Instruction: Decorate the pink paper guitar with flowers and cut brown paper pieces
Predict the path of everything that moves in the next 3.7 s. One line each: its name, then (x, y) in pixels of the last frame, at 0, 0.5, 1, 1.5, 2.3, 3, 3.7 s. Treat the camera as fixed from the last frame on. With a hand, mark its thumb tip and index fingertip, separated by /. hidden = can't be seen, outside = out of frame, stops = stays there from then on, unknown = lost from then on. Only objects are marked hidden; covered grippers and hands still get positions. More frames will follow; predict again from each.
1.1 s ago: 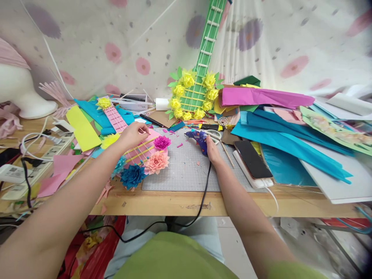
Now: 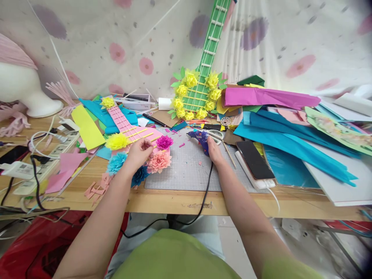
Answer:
blue hot glue gun: (201, 138) (200, 136) (178, 137) (176, 137) (192, 127) (197, 137) (199, 138)
pink paper guitar with flowers: (139, 143) (139, 143) (139, 143) (139, 143) (139, 143) (139, 143) (124, 148)
small magenta paper piece: (153, 145) (153, 144) (153, 143) (153, 144) (152, 145) (152, 141) (157, 136)
left hand: (153, 148)/(151, 146) (153, 146)/(149, 144) (153, 144)/(144, 142) (152, 144)/(143, 142) (153, 144)/(146, 142) (154, 141)/(149, 138) (158, 135)/(152, 126)
right hand: (210, 135)/(201, 139) (197, 141)/(199, 142) (172, 142)/(177, 148) (170, 144)/(177, 148) (185, 133)/(188, 138) (190, 138)/(196, 135) (157, 134)/(167, 134)

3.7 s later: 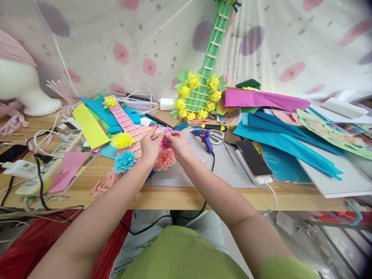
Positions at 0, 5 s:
pink paper guitar with flowers: (139, 144) (161, 134)
left hand: (164, 134)/(158, 125) (170, 124)/(175, 116)
right hand: (163, 133)/(173, 133) (176, 126)/(175, 125)

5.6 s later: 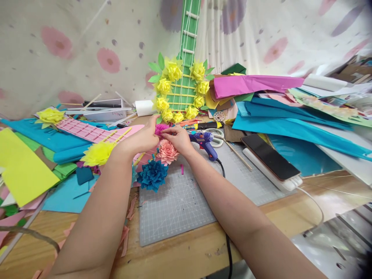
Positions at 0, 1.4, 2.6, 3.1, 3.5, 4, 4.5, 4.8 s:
pink paper guitar with flowers: (143, 155) (140, 148) stops
left hand: (157, 139)/(160, 117) (127, 122)/(121, 97) (134, 139)/(132, 139) (136, 137)/(134, 134) (133, 134)/(134, 131) (132, 136)/(132, 137) stops
right hand: (162, 134)/(160, 134) (182, 106)/(180, 112) (199, 153)/(202, 150) unknown

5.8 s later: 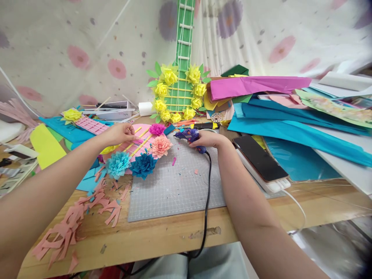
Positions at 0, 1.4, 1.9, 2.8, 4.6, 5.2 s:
blue hot glue gun: (191, 136) (173, 130) (172, 131) (174, 129) (186, 130) (186, 131)
small magenta paper piece: (135, 137) (143, 140) (146, 140) (147, 139) (141, 137) (140, 138)
left hand: (139, 139)/(132, 136) (146, 141)/(142, 141) (149, 141)/(143, 141) (148, 141)/(144, 140) (147, 136)/(143, 132) (149, 134)/(145, 132)
right hand: (191, 147)/(192, 145) (166, 139)/(172, 139) (164, 140)/(171, 140) (166, 137)/(173, 138) (180, 138)/(186, 140) (180, 138)/(187, 140)

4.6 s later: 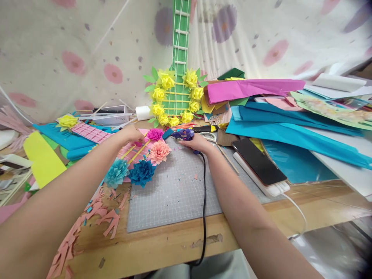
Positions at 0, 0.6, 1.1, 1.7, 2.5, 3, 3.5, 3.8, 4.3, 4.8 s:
blue hot glue gun: (184, 135) (185, 135) (185, 135) (184, 135) (185, 136) (184, 135) (184, 135) (184, 135) (183, 128) (171, 135)
left hand: (145, 142)/(141, 138) (147, 139)/(143, 138) (149, 137)/(144, 136) (150, 132)/(146, 131) (146, 134)/(144, 131) (153, 135)/(150, 135) unknown
right hand: (178, 143)/(185, 145) (178, 143)/(186, 144) (179, 143)/(186, 144) (179, 143)/(186, 145) (178, 143)/(184, 145) (179, 143)/(184, 144) (178, 143)/(183, 144) (179, 143)/(185, 145) (175, 136)/(181, 139) (162, 144)/(168, 145)

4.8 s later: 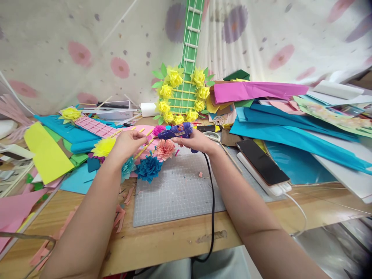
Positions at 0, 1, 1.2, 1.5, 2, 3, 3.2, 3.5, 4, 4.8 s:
blue hot glue gun: (179, 132) (180, 131) (189, 122) (194, 124) (190, 133) (185, 126) stops
left hand: (150, 140)/(147, 141) (156, 143)/(152, 143) (156, 139)/(151, 141) (150, 136)/(147, 136) (146, 132)/(143, 130) (142, 135)/(137, 130) (145, 134)/(143, 127) (147, 134)/(146, 130) (152, 136)/(150, 131) unknown
right hand: (171, 140)/(176, 142) (172, 139)/(175, 141) (180, 128)/(185, 136) (185, 128)/(190, 135) (183, 137)/(189, 135) (180, 141)/(179, 137) (180, 142)/(179, 139) (182, 141)/(180, 139) (198, 134)/(198, 131) (214, 131)/(216, 128)

